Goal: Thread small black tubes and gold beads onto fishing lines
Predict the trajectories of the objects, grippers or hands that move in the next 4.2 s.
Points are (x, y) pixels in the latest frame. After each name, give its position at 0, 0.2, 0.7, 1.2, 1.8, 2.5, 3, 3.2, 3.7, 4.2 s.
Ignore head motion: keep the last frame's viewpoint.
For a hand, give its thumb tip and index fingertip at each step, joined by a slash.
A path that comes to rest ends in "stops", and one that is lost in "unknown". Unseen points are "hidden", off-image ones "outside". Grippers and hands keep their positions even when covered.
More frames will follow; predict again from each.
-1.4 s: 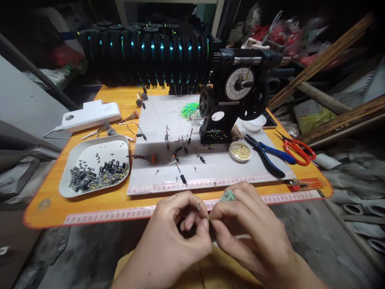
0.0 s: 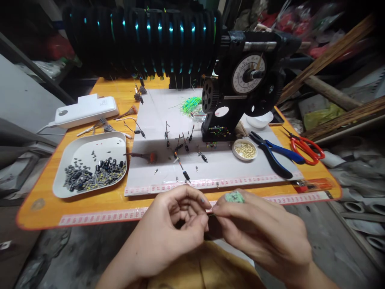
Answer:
fishing line with black tube rig: (186, 175) (188, 171) (195, 160) (198, 162) (198, 164) (188, 171) (179, 188) (196, 180) (179, 184) (177, 182)
left hand: (213, 221)/(209, 212) (205, 210)/(206, 211) (179, 183)/(185, 187) (179, 183)/(182, 186) (179, 185)/(181, 186) (184, 222)/(195, 228) (205, 205)/(215, 208) (203, 212)/(219, 220) (203, 189)/(208, 202) (208, 213)/(211, 224)
right hand: (221, 211)/(214, 215) (219, 208)/(217, 213) (218, 182)/(213, 184) (215, 182)/(214, 185) (216, 181)/(215, 185) (219, 202)/(220, 207) (221, 229)/(223, 236) (219, 226)/(220, 232) (207, 240)/(212, 244) (209, 238)/(208, 236)

